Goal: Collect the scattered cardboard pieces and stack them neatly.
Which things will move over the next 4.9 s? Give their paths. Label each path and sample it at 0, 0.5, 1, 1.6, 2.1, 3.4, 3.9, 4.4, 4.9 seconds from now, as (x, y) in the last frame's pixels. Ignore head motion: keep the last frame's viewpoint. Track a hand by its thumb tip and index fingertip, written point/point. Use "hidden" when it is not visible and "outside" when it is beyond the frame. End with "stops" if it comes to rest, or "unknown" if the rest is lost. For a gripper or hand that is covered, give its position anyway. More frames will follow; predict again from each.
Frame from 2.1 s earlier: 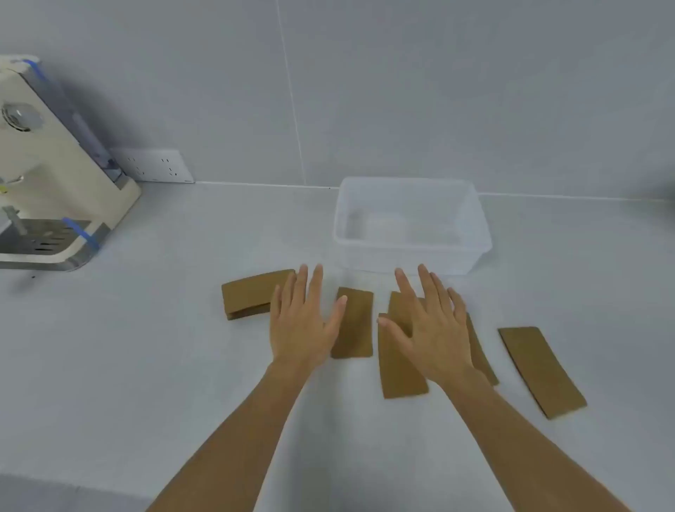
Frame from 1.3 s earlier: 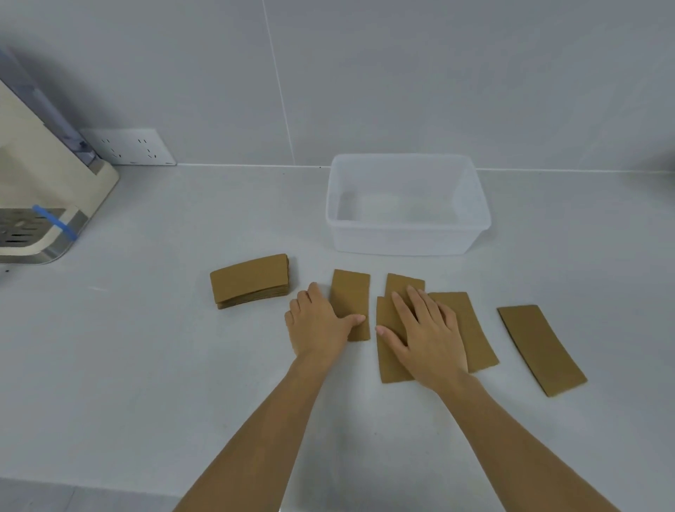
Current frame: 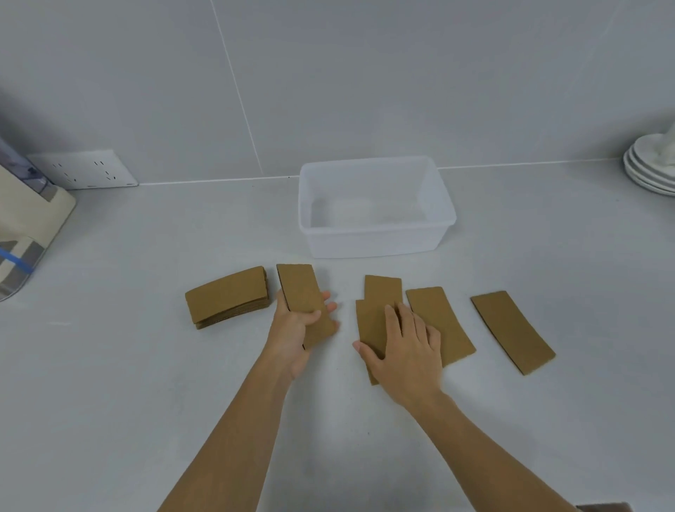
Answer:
brown cardboard sleeve: (307, 304) (311, 305) (326, 309) hidden hidden hidden hidden hidden hidden
brown cardboard sleeve: (374, 338) (379, 327) (349, 278) (310, 311) (313, 335) (272, 341) hidden hidden hidden
brown cardboard sleeve: (384, 293) (384, 293) (384, 293) (384, 293) (384, 293) (278, 305) (297, 333) (355, 339) (373, 341)
left hand: (322, 311)/(307, 278) (310, 288)/(321, 277) (315, 277)/(345, 271) (314, 295)/(344, 288) (285, 295)/(322, 292) (268, 294)/(307, 290) (317, 306)/(327, 304) (337, 290)/(364, 299) (341, 288)/(372, 302)
right hand: (357, 338)/(390, 304) (375, 337)/(393, 295) (336, 292)/(361, 249) (305, 331)/(312, 296) (332, 297)/(345, 279) (286, 327)/(296, 296) (303, 351)/(309, 327) (395, 313)/(402, 298) (430, 329)/(444, 337)

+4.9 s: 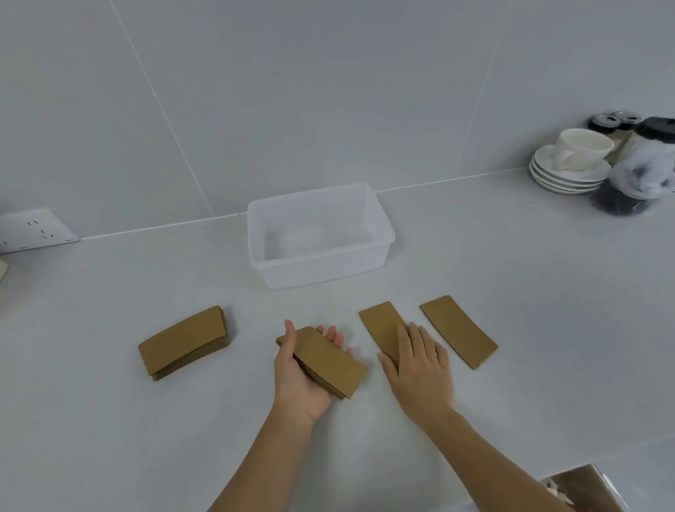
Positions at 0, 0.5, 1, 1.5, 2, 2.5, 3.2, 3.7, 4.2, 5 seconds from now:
brown cardboard sleeve: (388, 333) (385, 316) (337, 333) (366, 350) (394, 351) (386, 348) hidden hidden hidden hidden
brown cardboard sleeve: (459, 330) (459, 330) (459, 330) (459, 330) (459, 330) (431, 315) (317, 353) (332, 361) (355, 367) (351, 319)
left hand: (295, 316)/(328, 324) (296, 307)/(333, 315) (308, 297)/(341, 302) (358, 315)/(366, 317) (379, 315)/(387, 319) (364, 310)/(376, 315) (305, 319)/(326, 320) (329, 329)/(335, 322) (363, 347)/(369, 329) (304, 312)/(340, 312)
right hand: (384, 341)/(402, 346) (378, 320)/(399, 299) (333, 349)/(339, 323) (372, 344)/(367, 328) (439, 330)/(469, 301) (423, 323)/(438, 312) (311, 360)/(316, 333) (332, 328)/(329, 325) (339, 324)/(333, 302) (365, 287)/(365, 279)

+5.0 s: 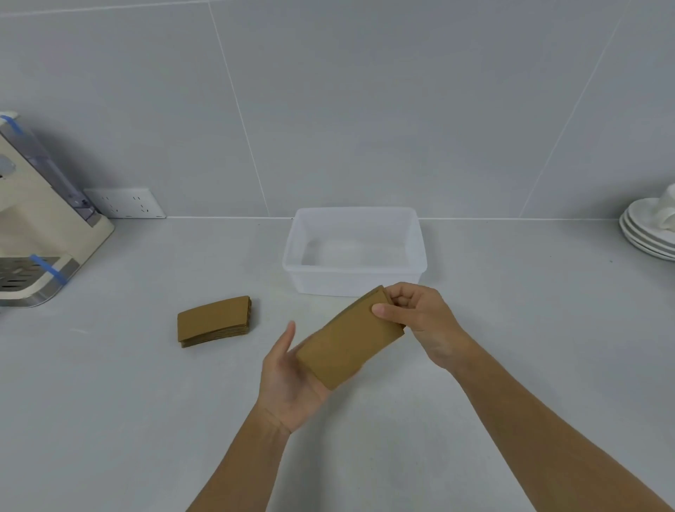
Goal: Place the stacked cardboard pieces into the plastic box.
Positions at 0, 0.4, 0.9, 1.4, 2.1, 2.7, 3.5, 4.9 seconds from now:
brown cardboard sleeve: (348, 338) (342, 332) (314, 340) (242, 326) (195, 307) (197, 306) hidden hidden
stack of brown cardboard sleeves: (214, 321) (214, 321) (214, 321) (214, 321) (214, 321) (209, 323) (197, 308) (189, 318)
left hand: (305, 320)/(346, 329) (314, 348)/(324, 338) (287, 351)/(293, 350) (220, 341)/(227, 337) (182, 317)/(181, 321) (191, 304)/(184, 317) (194, 330)/(179, 299) (164, 303)/(173, 310)
right hand: (371, 310)/(373, 302) (368, 308)/(369, 302) (343, 320)/(340, 313) (278, 308)/(279, 302) (235, 296)/(240, 299) (223, 297)/(252, 301) (221, 319)/(217, 293) (222, 295)/(213, 299)

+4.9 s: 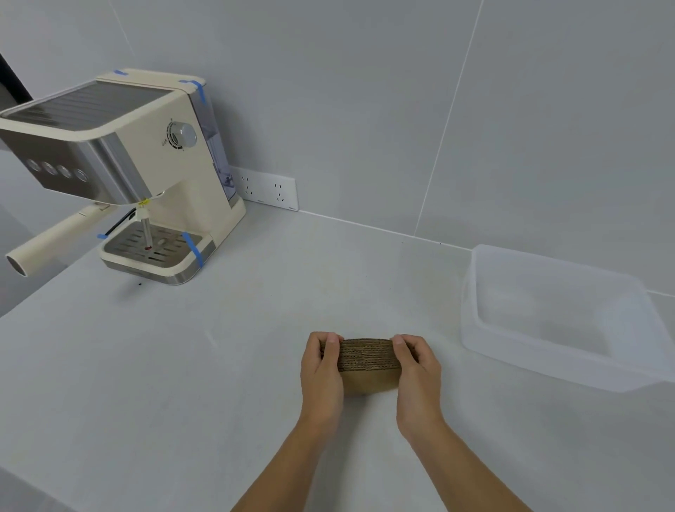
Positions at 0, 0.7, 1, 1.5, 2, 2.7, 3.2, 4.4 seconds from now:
stack of brown cardboard sleeves: (368, 365) (369, 386) (370, 387) (375, 387) (367, 385) (370, 381) (450, 328) (554, 299)
left hand: (331, 333)/(344, 345) (328, 348)/(341, 365) (329, 350)/(342, 369) (331, 347)/(342, 366) (338, 404)/(335, 364) (340, 397)/(340, 361) (404, 334)/(408, 293) (516, 290)/(502, 289)
right hand: (395, 338)/(388, 343) (399, 349)/(390, 371) (400, 351)/(388, 372) (375, 409)/(394, 356) (379, 406)/(394, 363) (397, 398)/(410, 367) (472, 347)/(496, 320) (579, 306)/(578, 303)

